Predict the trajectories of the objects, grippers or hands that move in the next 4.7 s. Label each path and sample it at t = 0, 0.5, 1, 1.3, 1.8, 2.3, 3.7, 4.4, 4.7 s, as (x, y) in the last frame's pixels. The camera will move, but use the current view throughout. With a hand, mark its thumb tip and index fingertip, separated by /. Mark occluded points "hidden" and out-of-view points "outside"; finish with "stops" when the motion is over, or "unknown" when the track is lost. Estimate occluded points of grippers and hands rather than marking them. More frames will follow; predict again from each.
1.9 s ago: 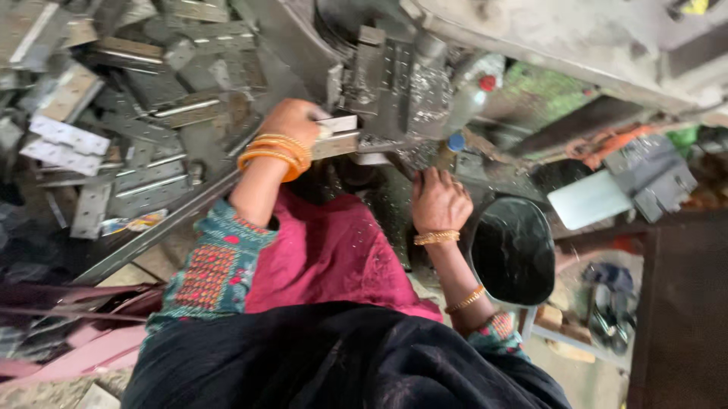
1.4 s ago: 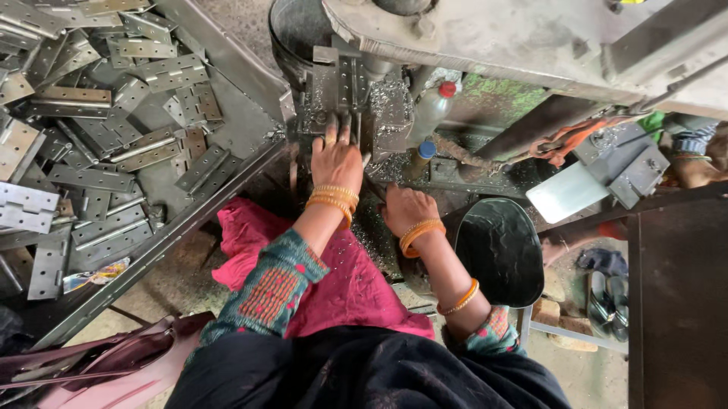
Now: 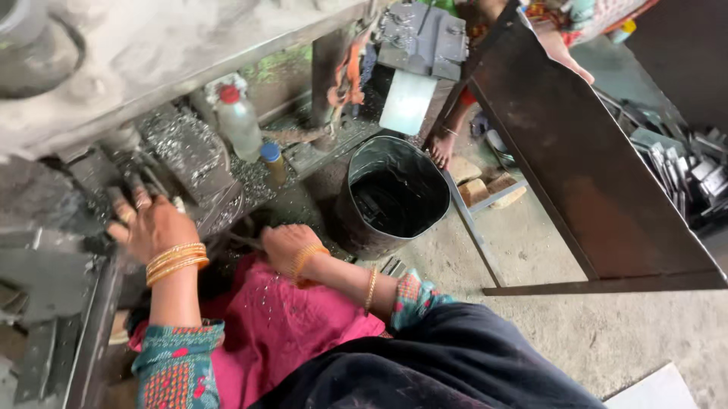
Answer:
steel butt hinge: (150, 182) (144, 175) (139, 176) (142, 185) (146, 200) (151, 217) (155, 188) (141, 162) (128, 150)
bent metal lever handle: (247, 241) (259, 245) (254, 247) (261, 246) (265, 244) (232, 235) (266, 246) (270, 245) (261, 231)
left hand: (175, 203)/(162, 199) (167, 203)/(154, 184) (160, 199)/(146, 187) (172, 207)/(158, 186) (158, 179)/(153, 170) (172, 220)/(159, 218) (183, 206)/(170, 200) (163, 185)/(150, 168) (165, 180)/(152, 167)
right hand: (279, 256)/(282, 249) (283, 263)/(291, 250) (275, 264)/(283, 251) (286, 261)/(290, 252) (284, 262)/(294, 249) (245, 245)/(252, 227) (274, 257)/(287, 243) (279, 257)/(290, 244) (274, 251)/(289, 237)

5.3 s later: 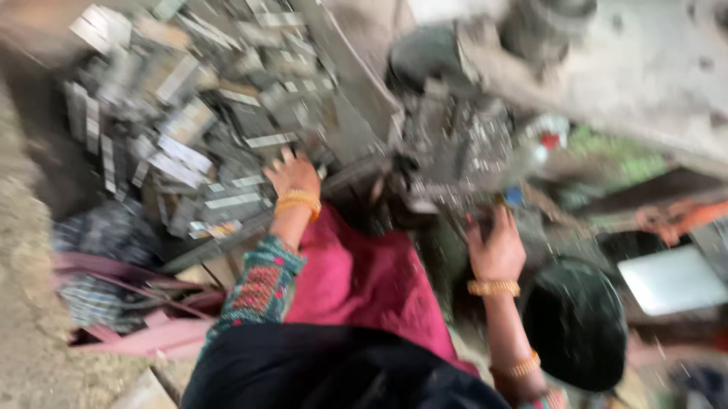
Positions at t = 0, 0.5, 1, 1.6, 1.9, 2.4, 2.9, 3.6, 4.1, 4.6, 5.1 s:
steel butt hinge: (312, 156) (339, 155) (441, 158) (445, 144) (446, 137) (448, 125) (446, 128) (448, 120) (450, 115) (449, 114) (439, 167)
bent metal lever handle: (457, 223) (460, 216) (456, 225) (444, 248) (450, 245) (448, 247) (450, 247) (447, 254) (450, 244) (445, 249) (457, 219)
left hand: (315, 163)/(302, 147) (333, 152)/(332, 143) (437, 183)/(436, 174) (444, 168)/(441, 158) (439, 176)/(436, 158) (446, 161)/(446, 147) (447, 156)/(447, 137) (448, 159)/(445, 143) (452, 145)/(453, 126) (455, 137)/(458, 112) (437, 194)/(441, 174)
right hand: (470, 220)/(483, 212) (460, 220)/(475, 220) (461, 228)/(474, 226) (441, 266)/(461, 261) (444, 259)/(456, 263) (443, 257)/(460, 257) (445, 259)/(460, 256) (445, 269)/(459, 265) (444, 264)/(459, 264) (442, 270)/(456, 265) (462, 229)/(476, 235)

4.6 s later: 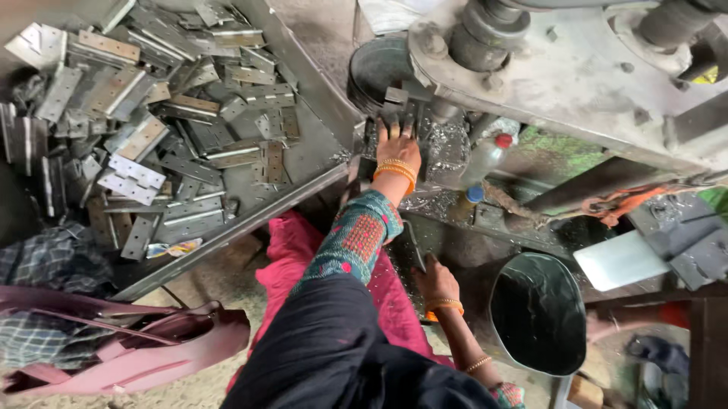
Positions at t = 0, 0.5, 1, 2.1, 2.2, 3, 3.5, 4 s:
steel butt hinge: (408, 119) (400, 170) (397, 160) (401, 154) (402, 155) stops
bent metal lever handle: (415, 250) (424, 220) (421, 223) (423, 219) stops
left hand: (416, 141)/(417, 117) (403, 197)/(405, 177) (403, 185)/(396, 175) (406, 178)/(407, 156) stops
right hand: (414, 271)/(427, 264) (429, 228)/(443, 233) (424, 234)/(438, 234) (422, 237)/(439, 227) stops

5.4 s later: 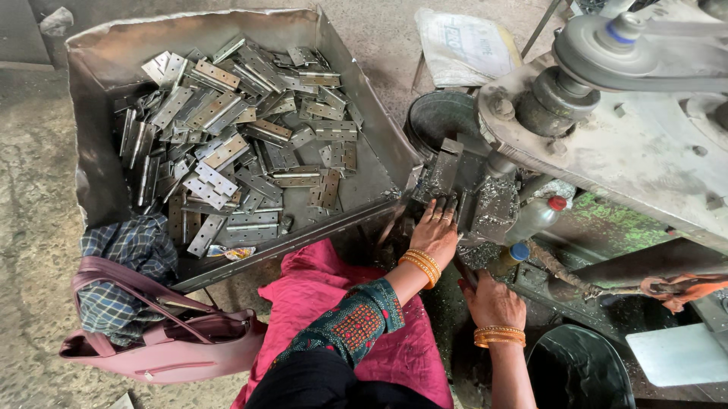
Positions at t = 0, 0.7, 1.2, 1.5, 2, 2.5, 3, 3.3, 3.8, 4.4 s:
steel butt hinge: (454, 206) (452, 206) (452, 205) (453, 205) (452, 203) (451, 201) (449, 203) (452, 196) (437, 195) (431, 189)
bent metal lever handle: (465, 270) (465, 273) (464, 272) (464, 274) (455, 272) (446, 271) (443, 272) (441, 264) (429, 256) (420, 250)
left hand: (453, 232)/(454, 210) (453, 231)/(453, 210) (452, 233)/(453, 211) (454, 231)/(452, 209) (453, 233)/(448, 226) (445, 226)/(446, 209) (441, 228)/(440, 212) (438, 228)/(447, 203) (427, 221)/(435, 199) (421, 221)/(427, 198)
right hand: (462, 284)/(478, 280) (463, 287)/(479, 281) (463, 289)/(479, 283) (462, 287)/(479, 285) (460, 289)/(476, 293) (455, 294)/(470, 291) (455, 295)/(467, 293) (463, 287)/(465, 288) (440, 286)/(454, 284) outside

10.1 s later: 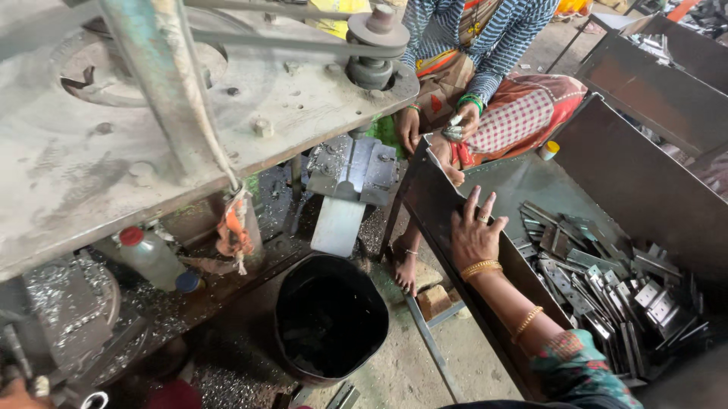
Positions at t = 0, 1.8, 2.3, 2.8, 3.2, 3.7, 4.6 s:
bent metal lever handle: (91, 401) (91, 401) (91, 401) (91, 401) (91, 401) (91, 401) (100, 382)
right hand: (458, 227)/(460, 213) (465, 211)/(470, 206) (459, 217)/(468, 200) (455, 220)/(466, 199) (434, 192)/(464, 150) unknown

